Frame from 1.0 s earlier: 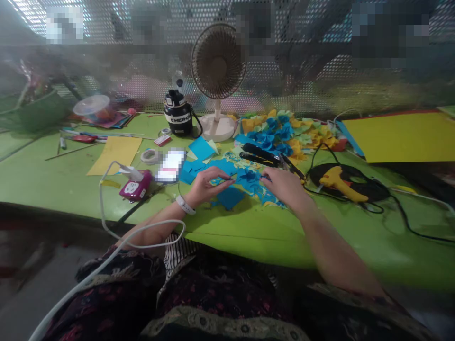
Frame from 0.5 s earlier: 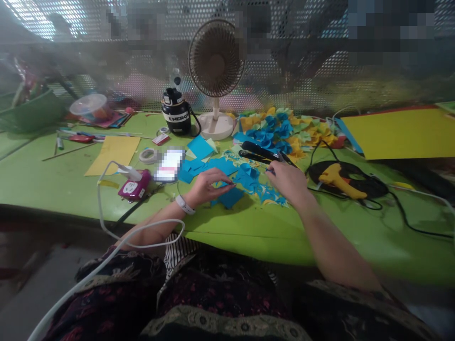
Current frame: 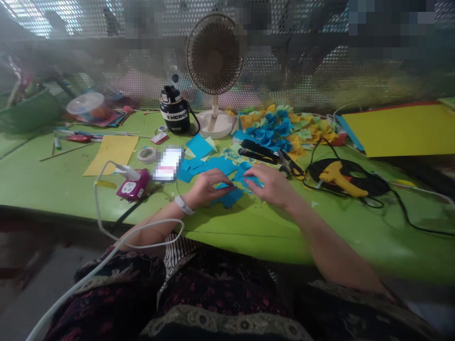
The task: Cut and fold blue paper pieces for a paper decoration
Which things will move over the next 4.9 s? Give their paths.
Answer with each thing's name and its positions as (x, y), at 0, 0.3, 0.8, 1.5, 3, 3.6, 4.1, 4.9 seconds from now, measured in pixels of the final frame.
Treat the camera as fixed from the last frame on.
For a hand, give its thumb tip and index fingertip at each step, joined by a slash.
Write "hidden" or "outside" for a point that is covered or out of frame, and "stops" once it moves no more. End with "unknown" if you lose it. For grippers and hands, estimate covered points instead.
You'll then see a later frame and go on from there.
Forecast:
small thin paper strip: (233, 185) (236, 186) (232, 179) (224, 174) (217, 161) (225, 172) (228, 171) hidden
left hand: (234, 189)/(232, 187) (235, 191)/(233, 190) (231, 182)/(231, 180) (225, 170)/(224, 174) (216, 161)/(218, 156) (226, 174)/(228, 168) (229, 176)/(231, 167) (234, 179)/(226, 177)
right hand: (247, 178)/(244, 176) (238, 190)/(235, 186) (242, 182)/(237, 181) (245, 180)/(239, 182) (248, 173)/(252, 175) (245, 176)/(250, 172) (249, 174)/(249, 174) (243, 182)/(243, 181)

